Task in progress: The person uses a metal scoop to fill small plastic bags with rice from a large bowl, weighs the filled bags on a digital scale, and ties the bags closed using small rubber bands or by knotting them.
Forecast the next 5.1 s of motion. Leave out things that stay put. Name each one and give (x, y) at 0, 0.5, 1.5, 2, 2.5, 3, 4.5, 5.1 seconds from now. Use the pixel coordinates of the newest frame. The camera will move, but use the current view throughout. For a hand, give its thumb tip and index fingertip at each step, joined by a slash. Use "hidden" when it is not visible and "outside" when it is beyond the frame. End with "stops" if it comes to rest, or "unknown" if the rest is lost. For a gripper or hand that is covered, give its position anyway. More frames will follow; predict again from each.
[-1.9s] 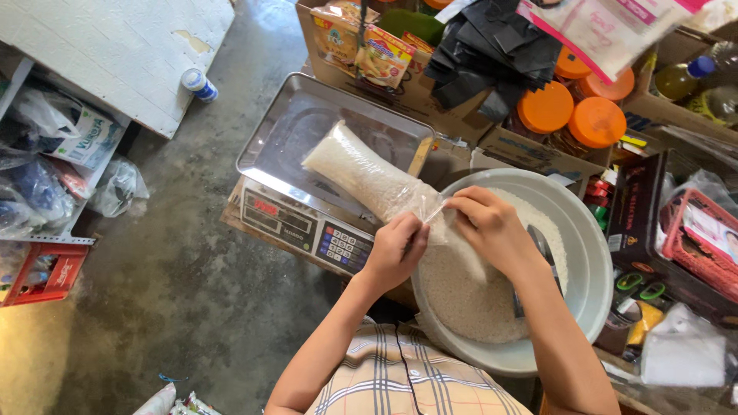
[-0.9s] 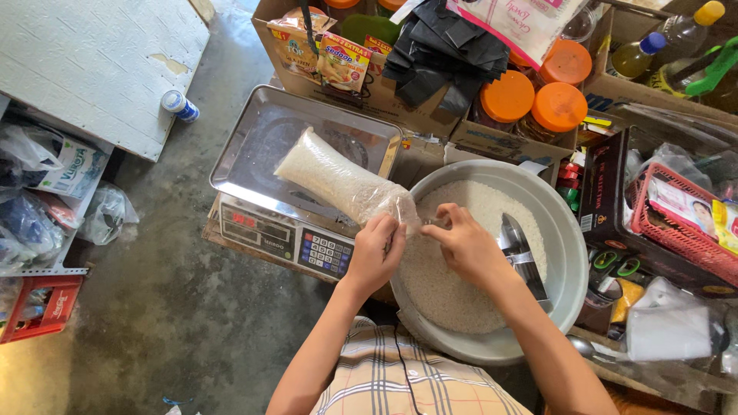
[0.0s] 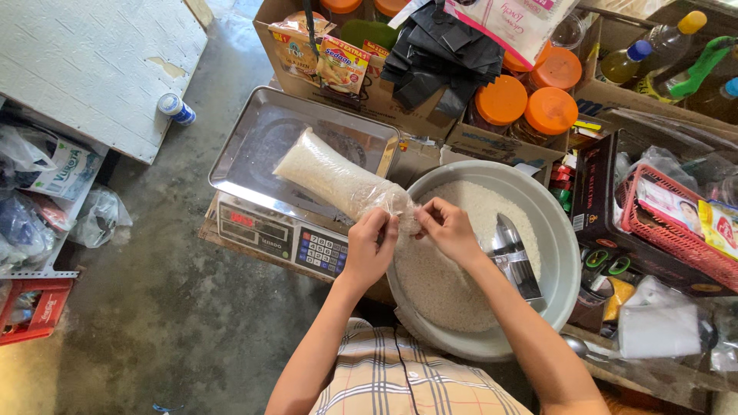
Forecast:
clear plastic bag of rice: (338, 180) (337, 178) (306, 167) (281, 148) (287, 151) (289, 152) (294, 161) (337, 182)
left hand: (396, 218)/(387, 227) (397, 218)/(388, 227) (341, 188)/(349, 199) (315, 176)/(319, 187) (350, 206)/(328, 214) (355, 218)/(331, 220) (322, 207)/(320, 219) (301, 151)/(298, 180)
right hand: (415, 213)/(418, 218) (429, 213)/(423, 214) (359, 173)/(358, 181) (340, 190)/(347, 197) (357, 203)/(370, 191) (360, 202)/(366, 182) (360, 188)/(368, 184) (385, 153)/(389, 170)

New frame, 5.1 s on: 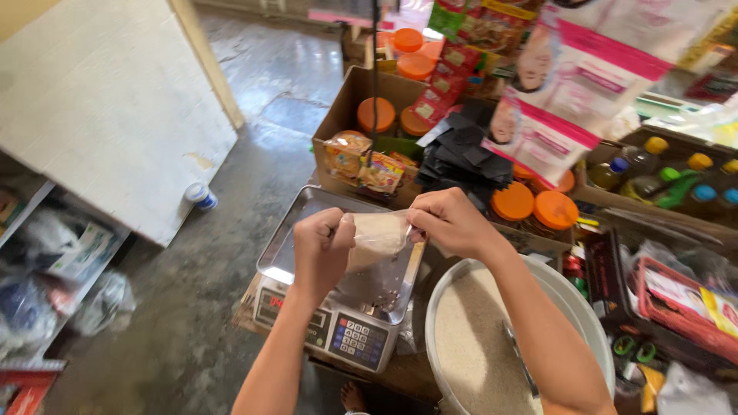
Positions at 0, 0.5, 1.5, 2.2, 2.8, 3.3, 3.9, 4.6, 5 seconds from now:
clear plastic bag of rice: (374, 237) (517, 297) (547, 350) (556, 358) (551, 356) (560, 362) (557, 357) (542, 347) (559, 346)
left hand: (349, 215)/(344, 237) (491, 252)/(472, 282) (526, 317)/(500, 313) (531, 320)/(506, 317) (523, 325)/(499, 318) (560, 333)/(541, 344) (539, 338)/(546, 333) (505, 298)/(511, 307) (559, 396)/(554, 307)
right hand: (409, 215)/(411, 229) (585, 286)/(589, 317) (604, 357)/(624, 369) (598, 366)/(616, 364) (595, 378)/(610, 375) (603, 377)/(600, 376) (613, 369)/(613, 362) (586, 361)/(583, 352) (595, 363)/(595, 356)

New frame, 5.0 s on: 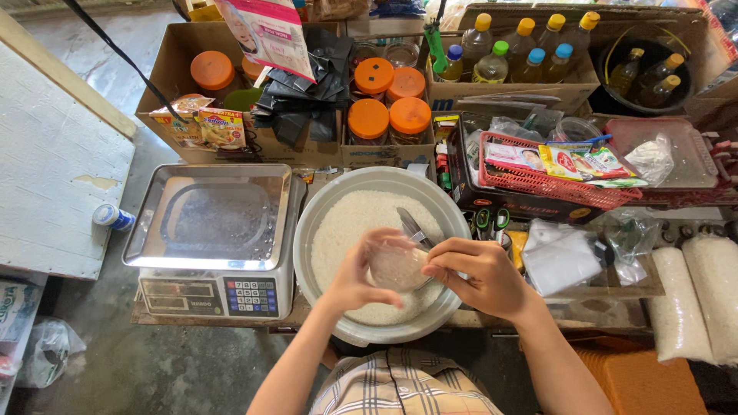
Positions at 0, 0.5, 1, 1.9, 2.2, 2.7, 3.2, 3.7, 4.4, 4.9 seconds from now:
clear plastic bag of rice: (398, 267) (413, 271) (401, 268) (398, 271) (401, 273) (410, 280) (407, 278) (403, 276) (406, 278) (411, 280)
left hand: (404, 311)/(396, 232) (412, 269)/(412, 249) (383, 243)/(387, 240) (353, 237)/(360, 226) (380, 238)/(403, 278) (389, 262)/(389, 267) (380, 266)/(390, 256) (379, 265)/(385, 261) (392, 263)/(390, 274) (403, 257)/(419, 269)
right hand: (429, 273)/(430, 267) (441, 265)/(445, 259) (407, 287)/(407, 240) (424, 253)/(411, 252) (429, 251)/(411, 257) (456, 268)/(449, 242) (430, 262)/(427, 253) (437, 274)/(434, 261) (435, 276)/(438, 276) (446, 269)/(449, 281)

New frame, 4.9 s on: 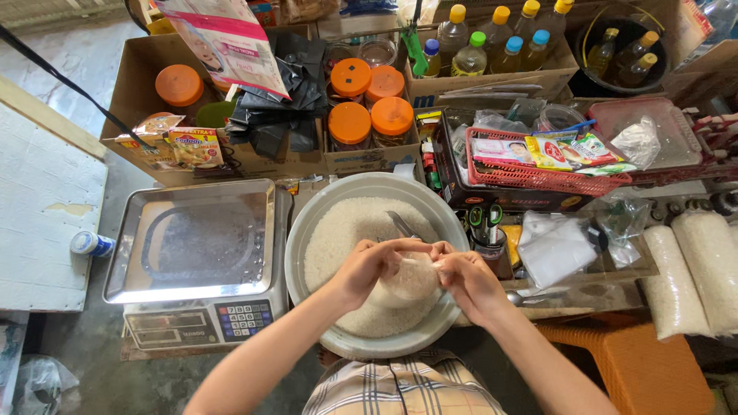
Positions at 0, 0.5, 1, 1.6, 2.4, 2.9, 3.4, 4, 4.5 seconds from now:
left hand: (396, 259)/(413, 269) (401, 257)/(415, 273) (413, 266)/(415, 248) (414, 265)/(413, 249) (389, 270)/(413, 246) (383, 261)/(396, 245) (383, 269)/(384, 263) (392, 275)/(385, 284) (401, 276)/(408, 289)
right hand: (441, 265)/(445, 277) (444, 274)/(420, 270) (422, 269)/(421, 246) (421, 270)/(419, 248) (417, 274)/(419, 249) (435, 287)/(430, 251) (449, 277)/(432, 254) (430, 282)/(429, 286) (436, 283)/(436, 291)

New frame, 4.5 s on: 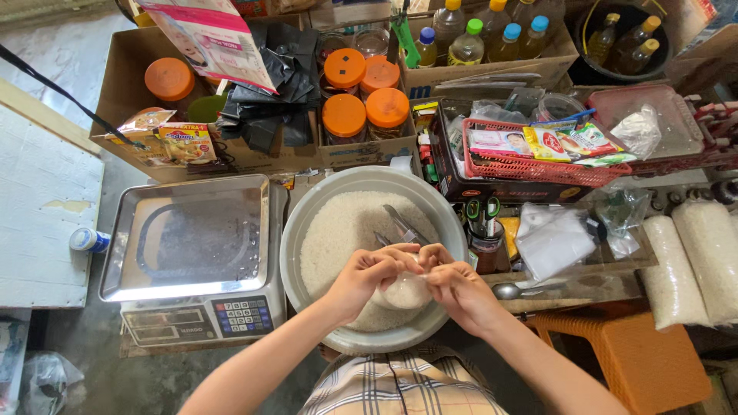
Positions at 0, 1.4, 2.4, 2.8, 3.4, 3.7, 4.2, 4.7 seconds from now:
clear plastic bag of rice: (405, 287) (408, 283) (407, 282) (404, 280) (404, 275) (405, 272) (405, 272) (405, 266)
left hand: (398, 271)/(405, 284) (395, 286)/(377, 286) (399, 273)/(407, 262) (395, 269)/(380, 232) (402, 268)/(391, 246) (404, 274)/(396, 255) (408, 285)/(399, 270) (406, 281)/(398, 262)
right hand: (434, 277)/(434, 285) (425, 279)/(426, 285) (442, 287)/(424, 266) (410, 279)/(399, 273) (402, 256)/(405, 245) (410, 264)/(405, 253) (414, 264)/(413, 262) (411, 259)/(412, 251)

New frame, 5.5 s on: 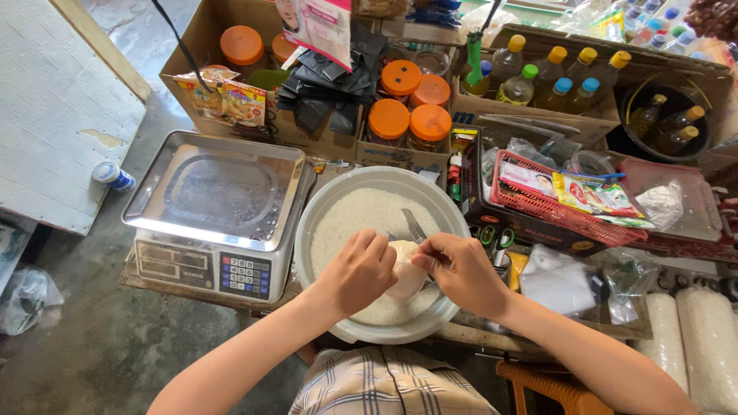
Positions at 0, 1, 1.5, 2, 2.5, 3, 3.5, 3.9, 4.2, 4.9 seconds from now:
left hand: (391, 279)/(384, 262) (380, 278)/(370, 275) (389, 271)/(395, 267) (390, 272)/(393, 253) (396, 276)/(391, 264) (398, 295)/(401, 284) (394, 294)/(397, 279) (397, 284)/(399, 273) (399, 285)/(407, 263) (396, 280)/(410, 262)
right hand: (415, 260)/(420, 257) (404, 263)/(405, 259) (422, 276)/(410, 263) (411, 284)/(400, 278) (417, 285)/(408, 280) (409, 275)/(412, 264) (411, 281)/(405, 271) (412, 273)/(410, 276) (414, 273)/(412, 280) (414, 271)/(412, 267)

